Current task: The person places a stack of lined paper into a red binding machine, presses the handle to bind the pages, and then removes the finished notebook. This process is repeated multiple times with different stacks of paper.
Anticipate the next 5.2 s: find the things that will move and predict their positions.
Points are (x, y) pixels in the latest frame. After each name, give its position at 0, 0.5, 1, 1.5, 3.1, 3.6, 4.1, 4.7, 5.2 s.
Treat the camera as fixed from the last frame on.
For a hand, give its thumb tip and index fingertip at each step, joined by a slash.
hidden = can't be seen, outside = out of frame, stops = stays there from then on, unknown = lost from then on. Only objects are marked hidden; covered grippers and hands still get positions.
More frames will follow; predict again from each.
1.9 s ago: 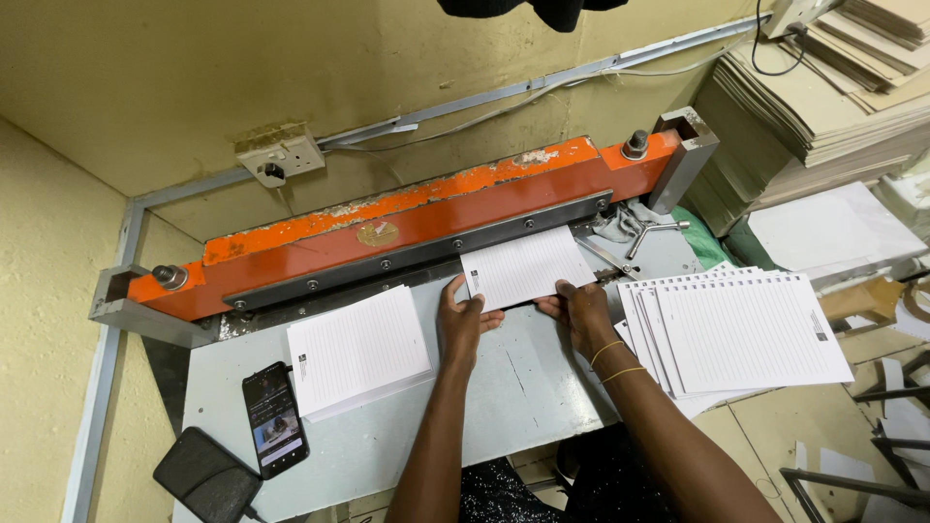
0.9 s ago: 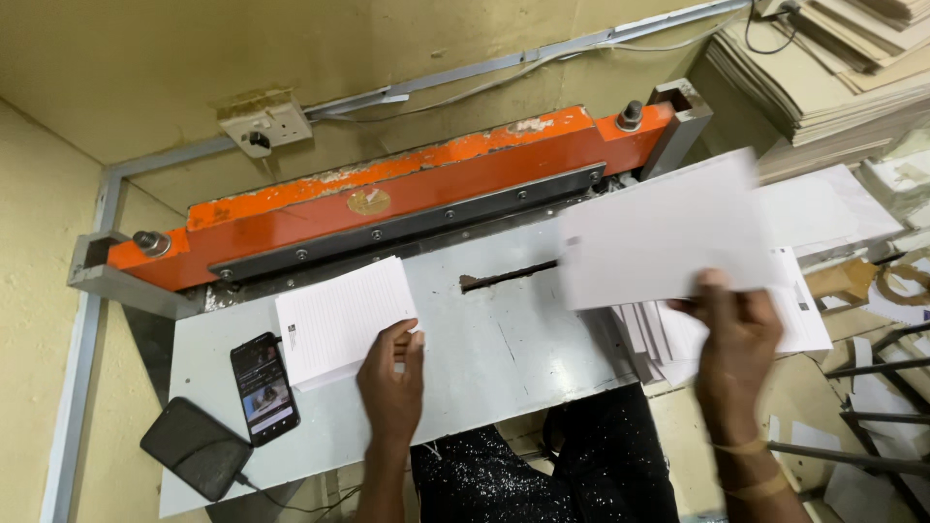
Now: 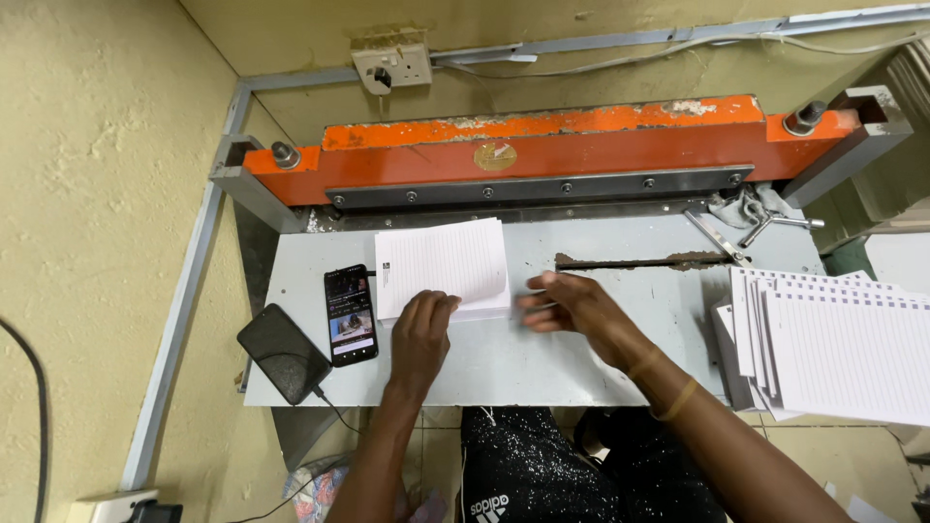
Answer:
stack of lined paper: (440, 266) (498, 317) (567, 343) (571, 348) (612, 236) (614, 231) outside (834, 350) (834, 350)
left hand: (450, 313)/(457, 309) (409, 347)/(428, 334) (526, 347)/(521, 333) (540, 356)/(529, 344) (567, 258)/(555, 237) (565, 258)/(555, 236) (468, 310)/(467, 304) (446, 305)/(457, 302) (397, 334)/(392, 321)
right hand: (545, 283)/(528, 295) (549, 329)/(531, 318) (623, 368)/(619, 360) (623, 376)/(609, 379) (649, 263)/(639, 269) (651, 260)/(644, 267) outside (653, 337)/(630, 323) (502, 279)/(497, 271)

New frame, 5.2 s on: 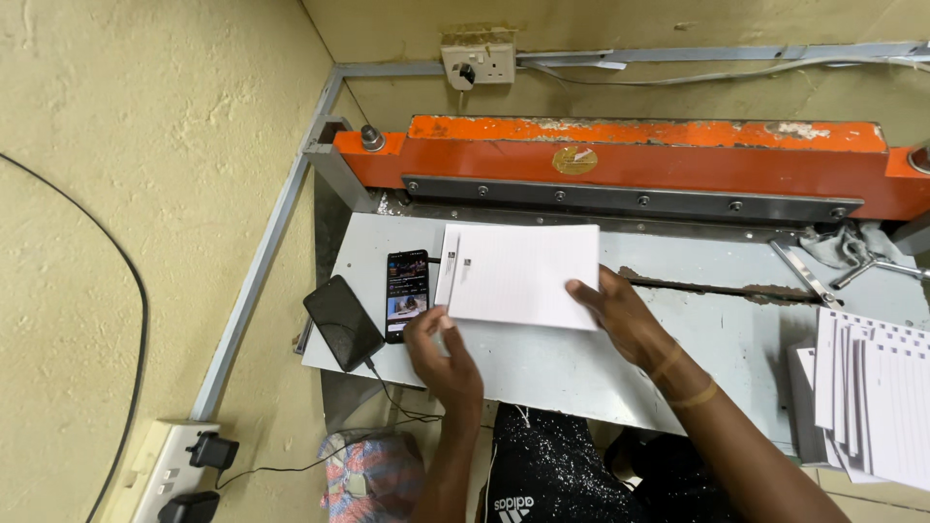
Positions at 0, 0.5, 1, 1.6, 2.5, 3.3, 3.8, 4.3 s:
stack of lined paper: (523, 276) (659, 372) (661, 375) (696, 265) (706, 254) (706, 255) outside outside
left hand: (457, 325)/(453, 312) (589, 360)/(594, 343) (604, 362)/(592, 351) (629, 275)/(614, 270) (635, 273)/(622, 250) (636, 272)/(643, 264) (515, 319)/(515, 315) (491, 308)/(512, 300)
right hand: (568, 286)/(562, 278) (696, 399)/(699, 420) (700, 405)/(712, 437) (732, 318)/(726, 320) (743, 292)/(742, 298) (746, 285)/(745, 288) outside (754, 397)/(727, 379)

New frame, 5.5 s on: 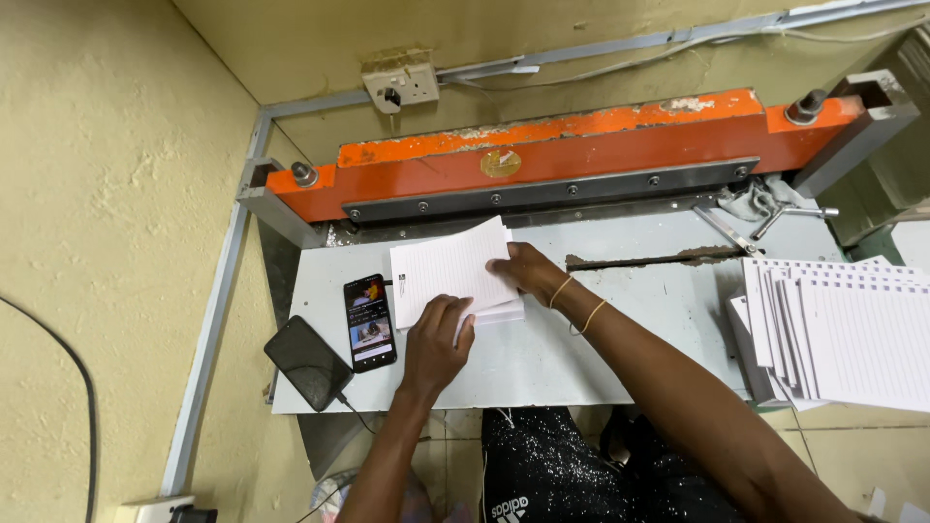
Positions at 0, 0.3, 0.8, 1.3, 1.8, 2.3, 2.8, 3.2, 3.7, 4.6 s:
stack of lined paper: (452, 270) (510, 302) (609, 346) (622, 303) (641, 237) (648, 226) (643, 232) (639, 234) (705, 258) (920, 335)
stack of lined paper: hidden (460, 278) (460, 278) (460, 278) (460, 278) (460, 278) (460, 278) (460, 278) (457, 273) (573, 366)
left hand: (471, 324)/(472, 309) (451, 309)/(432, 303) (555, 352)/(548, 336) (577, 313)/(561, 301) (579, 274)/(564, 262) (582, 259)/(568, 245) (546, 352)/(547, 338) (476, 322)/(479, 319) (471, 315)/(473, 304) (508, 350)/(498, 338)
right hand: (486, 267)/(491, 264) (568, 310)/(559, 307) (644, 367)/(647, 362) (659, 362)/(647, 376) (668, 271)/(664, 275) (671, 261)/(670, 264) stops

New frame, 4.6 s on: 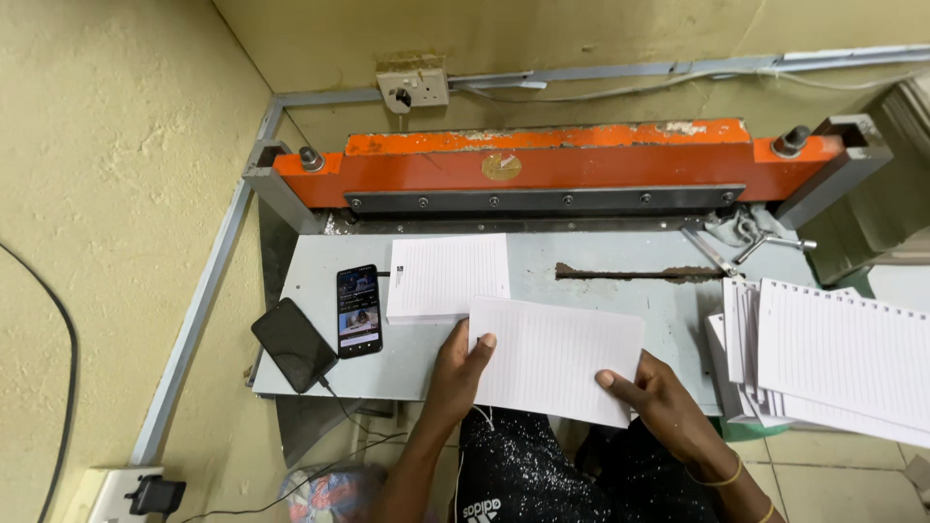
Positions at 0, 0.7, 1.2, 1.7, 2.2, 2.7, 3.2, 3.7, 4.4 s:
stack of lined paper: (554, 362) (593, 353) (594, 359) (626, 259) (628, 245) (626, 246) (627, 243) (855, 275) (869, 363)
left hand: (492, 342)/(484, 332) (540, 351)/(535, 340) (546, 353)/(530, 339) (568, 271)/(562, 274) (568, 268)/(558, 256) (567, 261)/(556, 245) (566, 260)/(561, 249) (486, 313)/(487, 309) (462, 311)/(466, 303)
right hand: (602, 379)/(599, 367) (623, 375)/(626, 380) (639, 395)/(642, 381) (656, 301)/(646, 304) (655, 277)/(649, 281) (655, 277)/(650, 281) (655, 273)/(650, 278) (897, 350)/(880, 358) (565, 280)/(543, 300)

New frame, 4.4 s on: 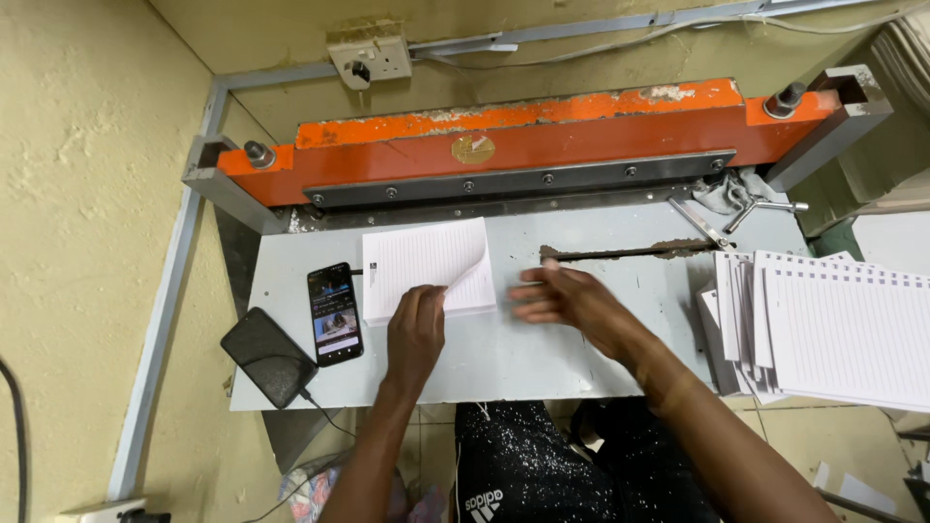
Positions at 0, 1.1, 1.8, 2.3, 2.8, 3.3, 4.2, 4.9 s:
stack of lined paper: (424, 266) (569, 335) (600, 255) (607, 225) (605, 227) (607, 227) hidden (842, 324)
stack of lined paper: hidden (428, 271) (428, 271) (428, 271) (428, 271) (428, 271) (428, 271) (462, 322)
left hand: (443, 309)/(447, 300) (517, 343)/(515, 329) (550, 251)/(537, 252) (546, 253)/(537, 241) (543, 278)/(535, 266) (464, 337)/(463, 323) (441, 313)/(448, 309) (439, 366)/(429, 348)
right hand: (550, 273)/(528, 292) (610, 362)/(613, 388) (640, 299)/(631, 302) (641, 257)/(637, 261) (639, 257)/(645, 258) (641, 255)/(645, 257) unknown

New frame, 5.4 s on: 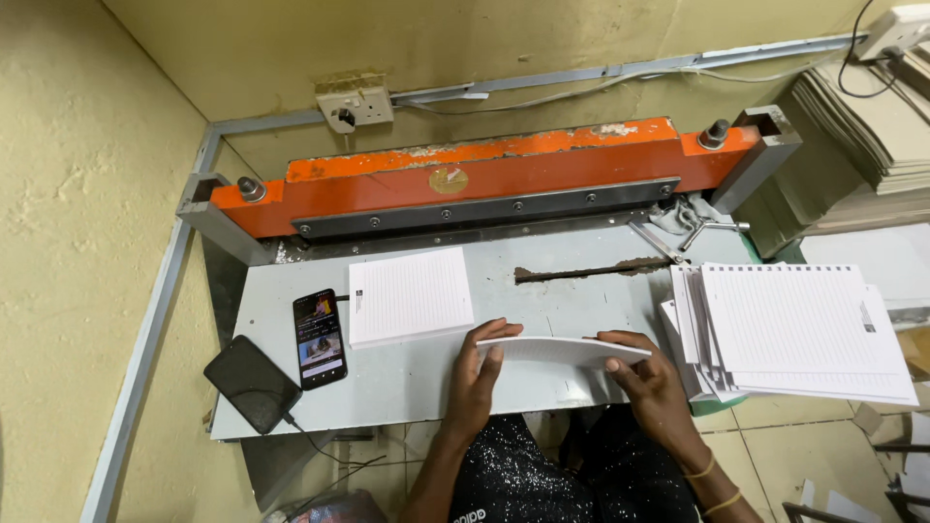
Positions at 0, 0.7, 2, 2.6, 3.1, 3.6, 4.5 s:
stack of lined paper: (564, 350) (572, 350) (577, 249) (576, 245) (661, 274) (787, 316) (787, 316)
stack of lined paper: (411, 295) (411, 295) (411, 295) (411, 295) (411, 295) (421, 315) (553, 367)
left hand: (500, 357)/(505, 330) (518, 338)/(504, 326) (524, 290)/(513, 279) (438, 344)/(437, 331) (421, 338)/(437, 329) (440, 362)/(443, 350) (500, 369)/(501, 356)
right hand: (608, 367)/(611, 364) (620, 400)/(608, 391) (608, 278)/(607, 281) (610, 273)/(613, 277) unknown

